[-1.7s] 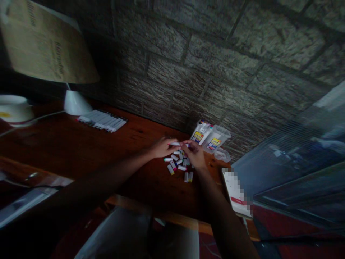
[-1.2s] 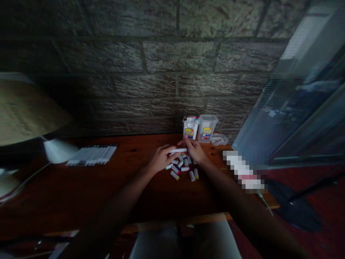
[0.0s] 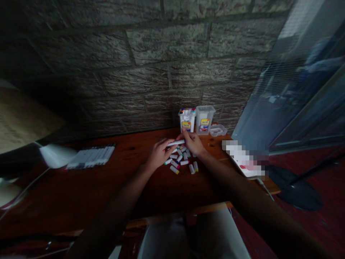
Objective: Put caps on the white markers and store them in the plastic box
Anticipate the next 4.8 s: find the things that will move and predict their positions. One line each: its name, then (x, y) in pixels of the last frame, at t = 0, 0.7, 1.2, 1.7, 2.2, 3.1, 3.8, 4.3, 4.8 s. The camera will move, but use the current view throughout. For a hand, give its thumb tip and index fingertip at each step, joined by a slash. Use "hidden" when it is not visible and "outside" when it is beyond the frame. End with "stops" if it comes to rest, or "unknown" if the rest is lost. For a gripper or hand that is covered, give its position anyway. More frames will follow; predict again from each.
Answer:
white marker with purple caps: (176, 142) (177, 136) (175, 139) (176, 142) (180, 141) (181, 138) (192, 141) (192, 140) (189, 144)
left hand: (177, 146)/(177, 142) (172, 142)/(170, 135) (175, 146)/(174, 145) (179, 150)/(176, 137) (183, 159)/(182, 142) (182, 159)/(177, 152) (179, 152)/(178, 153) stops
right hand: (182, 128)/(177, 141) (180, 134)/(179, 134) (181, 131)/(187, 126) (179, 132)/(182, 128) (178, 133)/(182, 127) (182, 133)/(184, 123) (202, 118)/(198, 134) (201, 118)/(198, 134) (195, 121)/(192, 134)

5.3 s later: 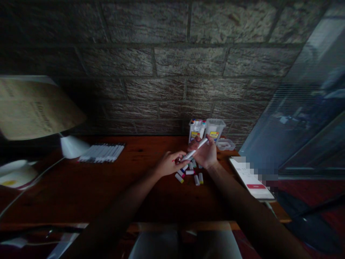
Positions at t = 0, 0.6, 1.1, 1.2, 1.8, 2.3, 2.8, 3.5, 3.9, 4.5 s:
white marker with purple caps: (194, 150) (182, 144) (183, 145) (181, 144) (183, 144) (182, 146) (184, 144) (187, 144) stops
left hand: (188, 162)/(187, 158) (178, 147)/(177, 144) (179, 149)/(179, 147) (179, 149)/(179, 146) (179, 149)/(179, 147) (180, 150)/(180, 147) (180, 150)/(180, 145) (180, 149)/(179, 144) (179, 148)/(178, 147) (173, 144)/(176, 149)
right hand: (207, 133)/(200, 140) (194, 139)/(193, 140) (197, 136)/(195, 137) (195, 138)/(195, 137) (197, 137)/(194, 137) (196, 138)/(194, 137) (196, 139)/(197, 137) (199, 139)/(197, 138) (199, 138)/(199, 138) (199, 134)/(199, 142)

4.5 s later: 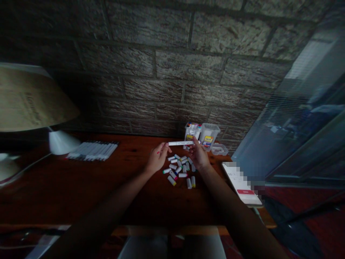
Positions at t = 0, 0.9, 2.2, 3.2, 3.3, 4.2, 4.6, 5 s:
white marker with purple caps: (181, 143) (169, 144) (181, 140) (199, 118) (201, 115) (194, 126) hidden hidden
left hand: (167, 145)/(170, 151) (167, 141)/(167, 140) (170, 144)/(171, 145) stops
right hand: (194, 137)/(194, 144) (174, 154)/(170, 153) (179, 147)/(177, 146) unknown

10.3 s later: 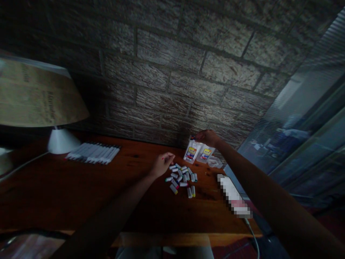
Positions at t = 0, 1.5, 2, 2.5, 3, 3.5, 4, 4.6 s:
left hand: (175, 156)/(175, 159) (177, 169)/(177, 166) (177, 170)/(176, 168) (177, 171)/(177, 167) (176, 170)/(177, 166) (176, 172)/(180, 164) (153, 151)/(150, 146) (141, 155)/(136, 151)
right hand: (196, 141)/(196, 140) (183, 167)/(180, 165) (184, 167)/(181, 165) (180, 167)/(178, 167) (183, 168)/(179, 166) stops

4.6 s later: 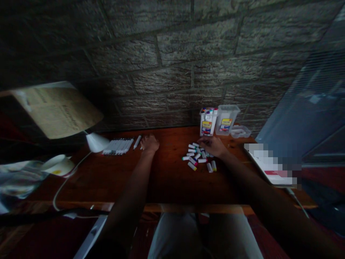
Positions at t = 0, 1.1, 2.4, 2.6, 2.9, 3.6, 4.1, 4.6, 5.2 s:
uncapped white marker with greenish tip: hidden (175, 149) (175, 149) (175, 149) (175, 149) (182, 144) (197, 140) (186, 136) (184, 134)
uncapped white marker: (137, 142) (138, 144) (130, 148) (129, 147) (128, 147) hidden hidden hidden hidden
left hand: (157, 140)/(152, 137) (161, 139)/(153, 140) (152, 139)/(136, 139) (155, 138)/(138, 138) (155, 138)/(139, 138) (183, 146)/(181, 147) (194, 144)/(195, 142) (187, 138)/(189, 136) (186, 134)/(185, 134)
right hand: (201, 143)/(198, 143) (202, 142)/(198, 141) (202, 141)/(199, 141) (202, 141)/(199, 141) (202, 141)/(199, 141) (202, 140)/(199, 139) (198, 140)/(194, 136) (198, 137)/(197, 139) (194, 150)/(191, 148)

